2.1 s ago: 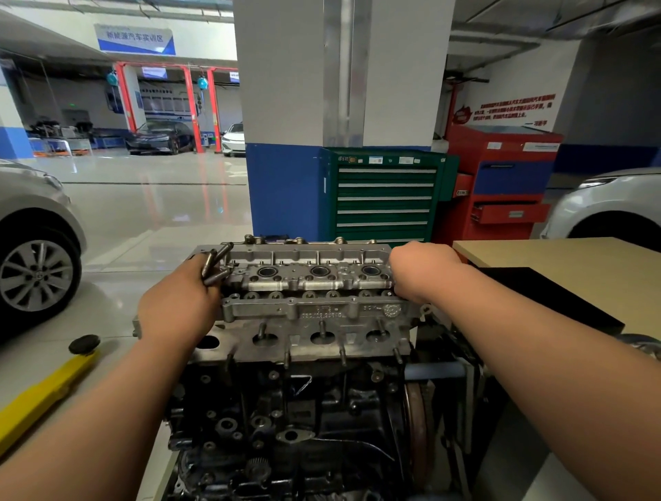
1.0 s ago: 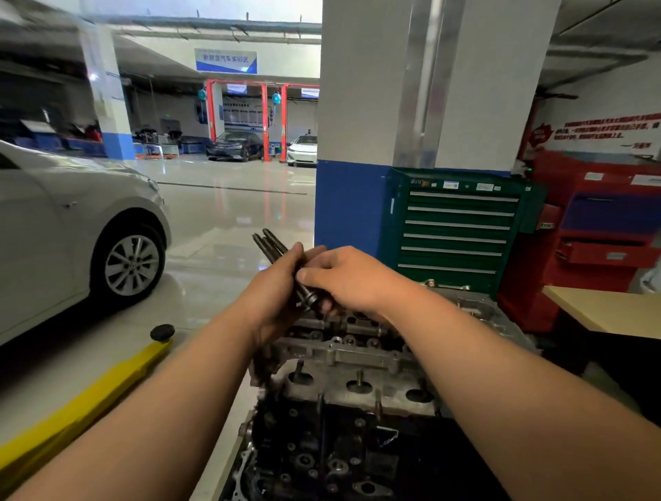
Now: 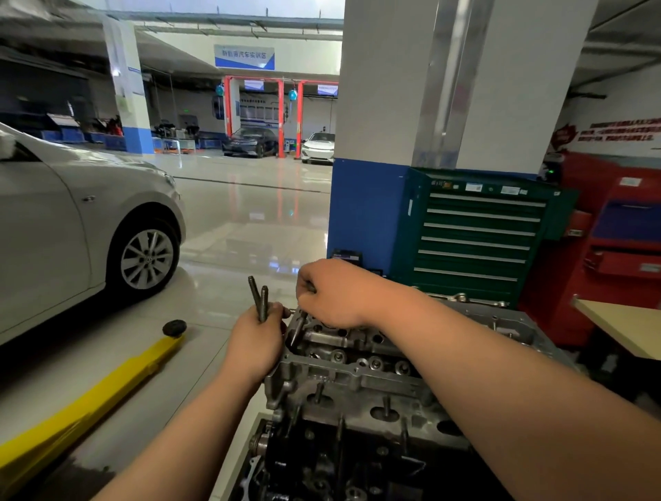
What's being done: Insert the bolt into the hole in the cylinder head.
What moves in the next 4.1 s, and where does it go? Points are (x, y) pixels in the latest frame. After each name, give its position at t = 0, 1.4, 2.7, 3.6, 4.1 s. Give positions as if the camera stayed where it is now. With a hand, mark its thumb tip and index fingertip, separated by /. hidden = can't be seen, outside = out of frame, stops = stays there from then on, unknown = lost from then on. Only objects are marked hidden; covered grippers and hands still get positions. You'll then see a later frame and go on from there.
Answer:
bunch of long steel bolts: (260, 302) (232, 323) (215, 344) stops
left hand: (274, 299)/(290, 312) (249, 312)/(269, 316) (228, 329)/(249, 327) stops
right hand: (300, 294)/(302, 301) (299, 324)/(295, 327) (294, 333)/(305, 330) (286, 335)/(297, 326) (285, 331)/(302, 329)

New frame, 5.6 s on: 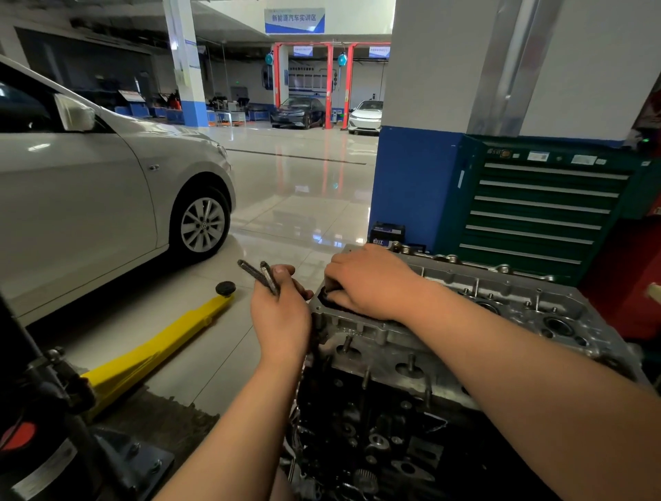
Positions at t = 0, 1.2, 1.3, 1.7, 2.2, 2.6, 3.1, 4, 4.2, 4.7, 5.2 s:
bunch of long steel bolts: (264, 279) (355, 236) stops
left hand: (274, 265)/(294, 270) (372, 224)/(389, 253) stops
right hand: (324, 286)/(329, 279) (442, 246)/(452, 257) (438, 244)/(448, 256) (447, 259)/(458, 269) (446, 249)/(457, 261) (443, 253)/(454, 263) (449, 272)/(457, 275) (448, 279)/(449, 280) (445, 279)/(450, 279) (450, 278)/(450, 281) (454, 282)/(450, 279)

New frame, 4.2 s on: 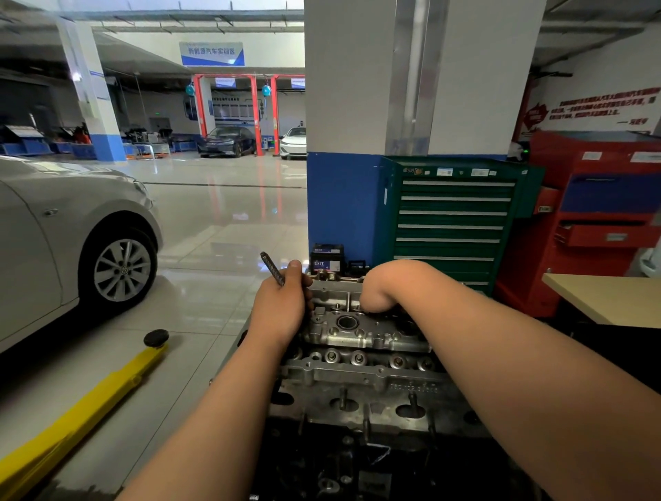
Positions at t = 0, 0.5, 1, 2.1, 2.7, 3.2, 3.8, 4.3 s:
bunch of long steel bolts: (275, 272) (275, 271) (275, 273) (291, 267) (386, 332) (373, 341) hidden hidden
left hand: (291, 260)/(311, 285) (291, 260)/(311, 285) (291, 261)/(310, 286) (300, 241)/(341, 255) (319, 293)/(313, 303) (322, 301)/(314, 310) stops
right hand: (369, 301)/(376, 299) (373, 300)/(375, 301) (378, 302)/(375, 299) (325, 275)/(324, 294) (381, 309)/(384, 317) (372, 340)/(370, 332) (354, 344)/(374, 335) (369, 352)/(371, 321)

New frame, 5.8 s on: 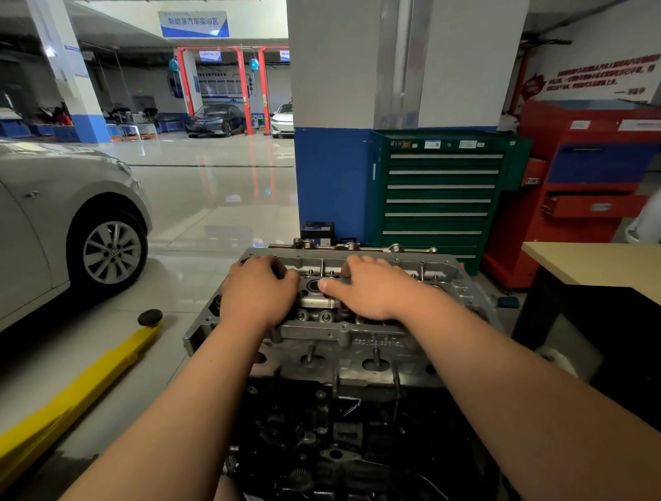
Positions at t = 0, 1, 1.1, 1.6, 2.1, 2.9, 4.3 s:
left hand: (290, 266)/(285, 276) (290, 266)/(285, 275) (290, 267)/(286, 275) (289, 266)/(285, 276) (290, 269)/(285, 279) (404, 277)/(377, 268) (404, 277)/(378, 269)
right hand: (317, 287)/(344, 264) (327, 306)/(342, 273) (331, 313)/(336, 287) (332, 295)/(351, 301) (340, 283)/(358, 296) (447, 310)/(481, 302) (455, 299)/(477, 275)

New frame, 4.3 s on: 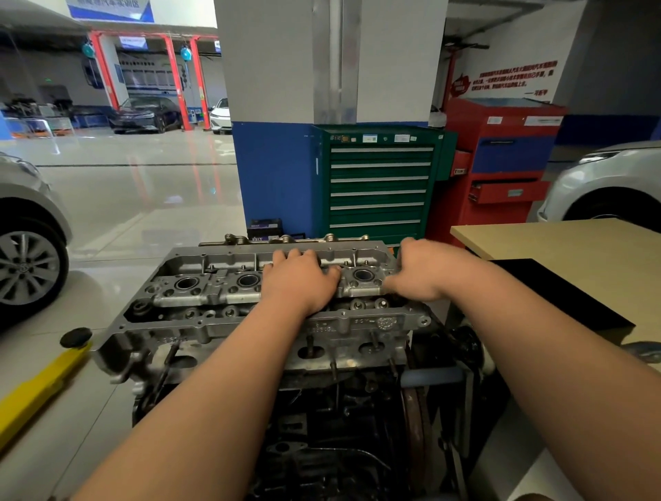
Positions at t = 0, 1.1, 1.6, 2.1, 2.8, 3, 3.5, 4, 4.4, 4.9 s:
long steel bolt: hidden hidden (397, 279) (222, 219) (157, 265) (173, 251) (162, 247) (170, 249) (162, 254) (167, 260)
left hand: (336, 264)/(312, 259) (337, 263)/(312, 259) (337, 263)/(315, 260) (234, 215)/(228, 224) (164, 244)/(160, 224) (180, 237)/(183, 214) (170, 234)/(176, 214) (173, 235)/(181, 217) (159, 223)/(166, 201) (166, 243)/(173, 224)
right hand: (381, 281)/(402, 257) (387, 293)/(404, 284) (388, 263)/(402, 256) (219, 205)/(221, 190) (240, 252)/(239, 250) stops

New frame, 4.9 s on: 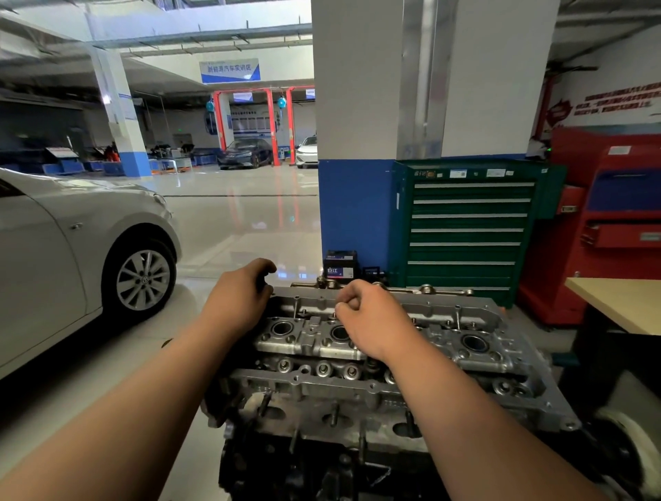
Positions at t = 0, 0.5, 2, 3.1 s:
left hand: (265, 284)/(273, 265) (273, 284)/(258, 282) (281, 304)/(263, 314) (277, 305)/(260, 314)

